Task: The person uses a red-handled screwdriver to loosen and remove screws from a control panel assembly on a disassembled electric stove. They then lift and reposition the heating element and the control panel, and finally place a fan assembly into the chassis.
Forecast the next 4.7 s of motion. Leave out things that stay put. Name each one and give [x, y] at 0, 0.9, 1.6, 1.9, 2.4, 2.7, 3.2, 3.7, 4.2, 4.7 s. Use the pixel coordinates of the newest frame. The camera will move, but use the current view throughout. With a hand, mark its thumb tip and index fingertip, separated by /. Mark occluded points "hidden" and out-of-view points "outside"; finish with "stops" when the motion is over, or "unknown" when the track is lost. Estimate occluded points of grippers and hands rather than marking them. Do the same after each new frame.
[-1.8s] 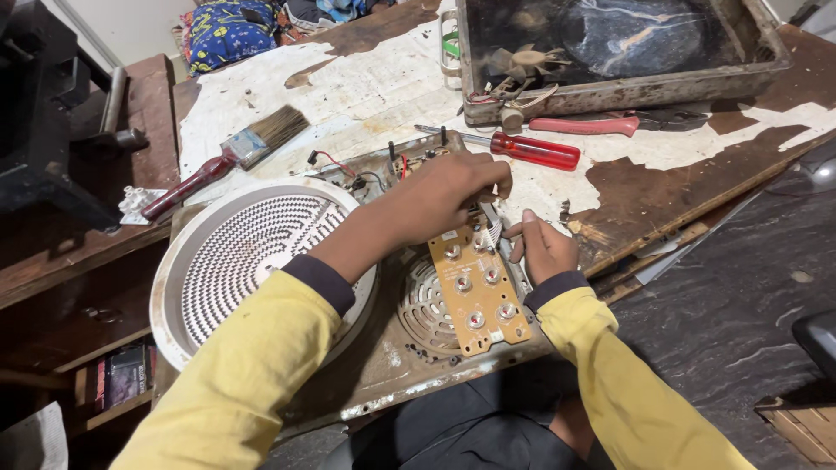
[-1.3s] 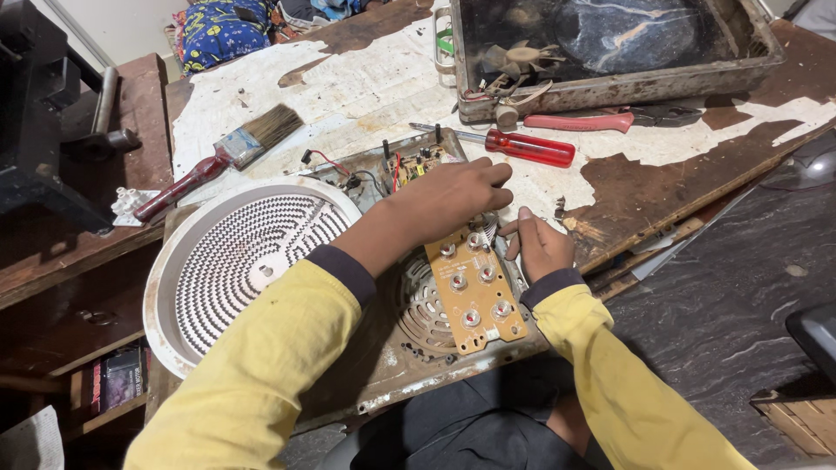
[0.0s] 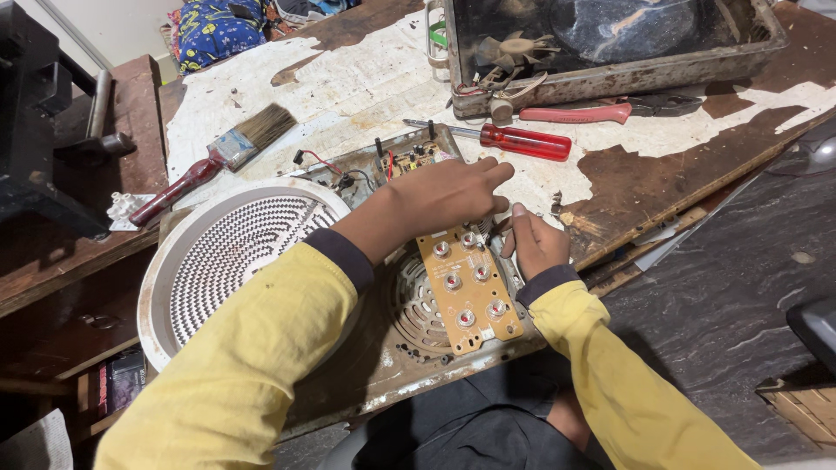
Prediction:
round white heating element: [248, 277] [248, 277] [248, 277] [248, 277] [248, 277] [248, 277] [248, 277] [248, 277] [325, 243] [330, 238]
white ribbon cable: [486, 226] [491, 215] [500, 214] [498, 215] [498, 209] [500, 209] [508, 202] [508, 174] stops
left hand: [488, 208]/[490, 203] [477, 198]/[496, 188] [487, 196]/[502, 195] [494, 197]/[500, 196] [488, 198]/[501, 189] [491, 191]/[502, 187] [500, 189]/[507, 182] [510, 166]/[506, 144] [282, 235]/[226, 211] [248, 233]/[228, 249]
right hand: [516, 208]/[502, 235] [522, 202]/[503, 222] [530, 199]/[511, 221] [529, 200]/[510, 221] [526, 197]/[509, 218] [528, 196]/[509, 216] [531, 190]/[514, 210] [539, 189]/[521, 208] [538, 186]/[528, 206] [496, 248]/[480, 196]

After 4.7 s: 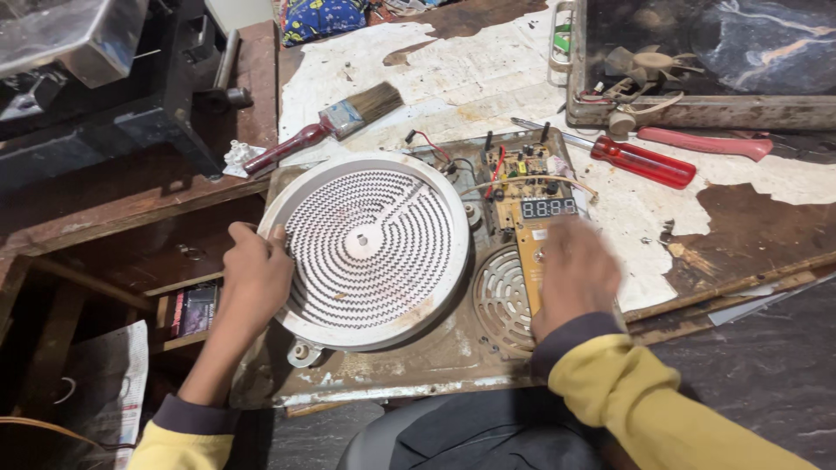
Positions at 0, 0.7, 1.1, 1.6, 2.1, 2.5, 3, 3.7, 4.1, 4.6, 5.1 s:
round white heating element: [364, 247] [382, 243] [387, 240] [396, 240] [401, 238] [392, 261] [401, 265] [402, 268] [405, 267] [406, 257] [404, 248]
left hand: [279, 227]/[256, 239] [304, 224]/[278, 229] [320, 224]/[300, 232] [338, 225]/[315, 229] [350, 219]/[323, 217] [363, 217]/[334, 203] [387, 213]/[364, 193] [377, 235]/[365, 203] [388, 231]/[367, 211] [387, 226]/[361, 201] [378, 228]/[351, 203]
right hand: [553, 299]/[546, 233] [462, 307]/[468, 274] [486, 317]/[483, 268] [501, 323]/[497, 267] [516, 313]/[504, 282] [525, 357]/[503, 336] [529, 375]/[495, 356] [536, 368]/[501, 346] [539, 365]/[501, 340] [544, 356]/[511, 332] [538, 352]/[509, 318]

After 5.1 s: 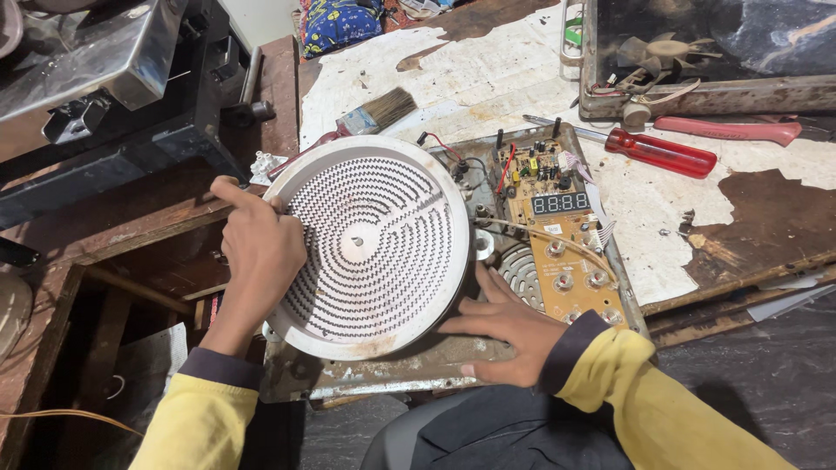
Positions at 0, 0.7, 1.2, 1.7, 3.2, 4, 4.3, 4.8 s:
round white heating element: [361, 245] [361, 243] [368, 263] [394, 257] [399, 250] [397, 239] [389, 240] [380, 252]
left hand: [278, 217]/[238, 187] [297, 174]/[270, 145] [353, 169]/[337, 144] [396, 163]/[383, 137] [421, 167]/[415, 146] [419, 164]/[417, 126] [298, 146]/[259, 115] [287, 247]/[263, 233]
right hand: [472, 372]/[443, 327] [480, 332]/[459, 320] [503, 358]/[468, 329] [505, 338]/[498, 330] [498, 351]/[489, 318] [493, 346]/[476, 314] [496, 340]/[479, 319] [482, 363]/[467, 331]

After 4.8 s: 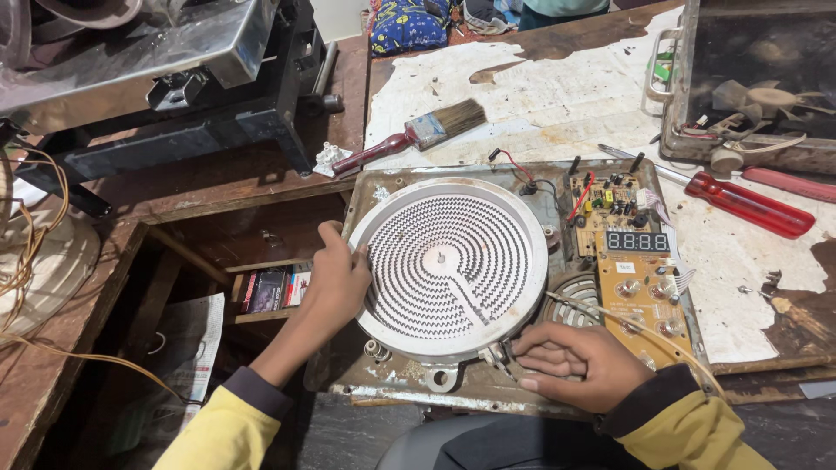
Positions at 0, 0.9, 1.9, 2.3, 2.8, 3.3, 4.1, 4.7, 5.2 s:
round white heating element: [443, 266] [440, 254] [436, 252] [436, 263] [431, 292] [437, 290] [424, 287] [438, 239] [427, 241]
beige sleeved wire: [637, 325] [637, 325] [637, 325] [637, 325] [675, 338] [675, 342] [654, 312] [664, 373] [658, 384]
left hand: [363, 248]/[343, 233] [357, 221]/[333, 200] [342, 237]/[303, 210] [338, 283]/[272, 253] [340, 318]/[279, 286] [455, 405]/[442, 303] [417, 385]/[466, 351] [474, 288]/[535, 230] [525, 293]/[549, 221]
right hand: [530, 386]/[518, 353] [526, 399]/[497, 348] [539, 393]/[523, 344] [559, 378]/[558, 325] [561, 348]/[556, 318] [562, 340]/[556, 314] [555, 351]/[571, 286] [544, 380]/[534, 360] [540, 398]/[538, 383]

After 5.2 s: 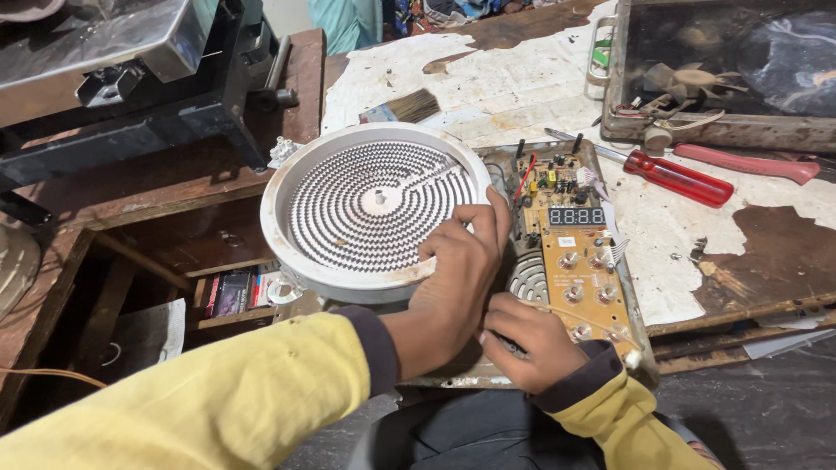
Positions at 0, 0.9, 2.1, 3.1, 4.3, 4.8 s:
round white heating element: [379, 209] [394, 220] [396, 225] [380, 231] [383, 238] [392, 240]
beige sleeved wire: [581, 320] [579, 303] [581, 285] [554, 301] [562, 296] [570, 288]
left hand: [468, 251]/[482, 183] [470, 263]/[494, 192] [478, 284]/[509, 228] [293, 291]/[321, 270] [297, 318]/[331, 289] [313, 173]/[301, 175]
right hand: [486, 343]/[484, 330] [490, 343]/[483, 329] [496, 313]/[492, 307] [472, 314]/[474, 296] [490, 307]/[482, 295] [495, 308]/[487, 299]

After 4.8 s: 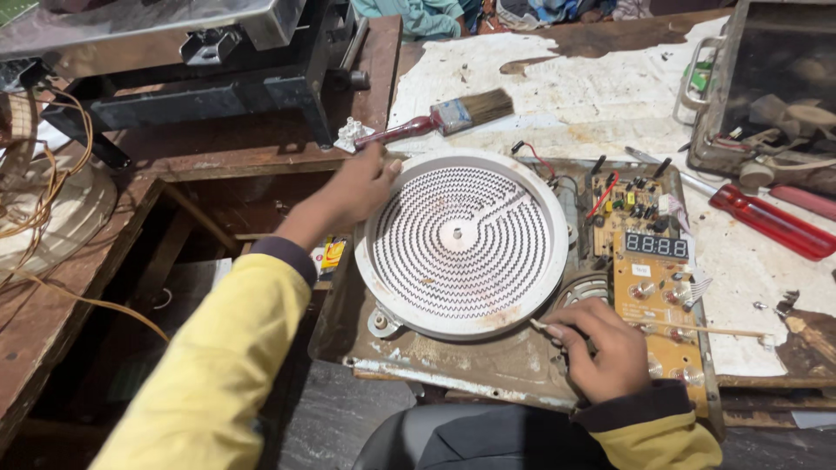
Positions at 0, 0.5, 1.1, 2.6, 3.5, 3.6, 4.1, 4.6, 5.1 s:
round white heating element: [460, 242] [461, 240] [442, 248] [434, 260] [429, 264] stops
beige sleeved wire: [666, 326] [659, 315] [619, 316] [584, 326] [566, 330] [567, 333] [571, 331] [575, 326] [585, 346]
left hand: [398, 165]/[383, 165] [418, 163]/[425, 160] [417, 174]/[425, 173] [408, 188]/[411, 163] [400, 184]/[405, 185] [402, 182]/[404, 185] [403, 181]/[396, 186] [416, 182]/[409, 184] [412, 178]/[403, 162]
right hand: [561, 328]/[553, 318] [558, 321]/[554, 314] [529, 319]/[526, 315] [504, 339]/[520, 302] [495, 344]/[491, 293] [493, 347]/[487, 296] [493, 354]/[491, 306] [505, 354]/[495, 305] [498, 344]/[494, 306]

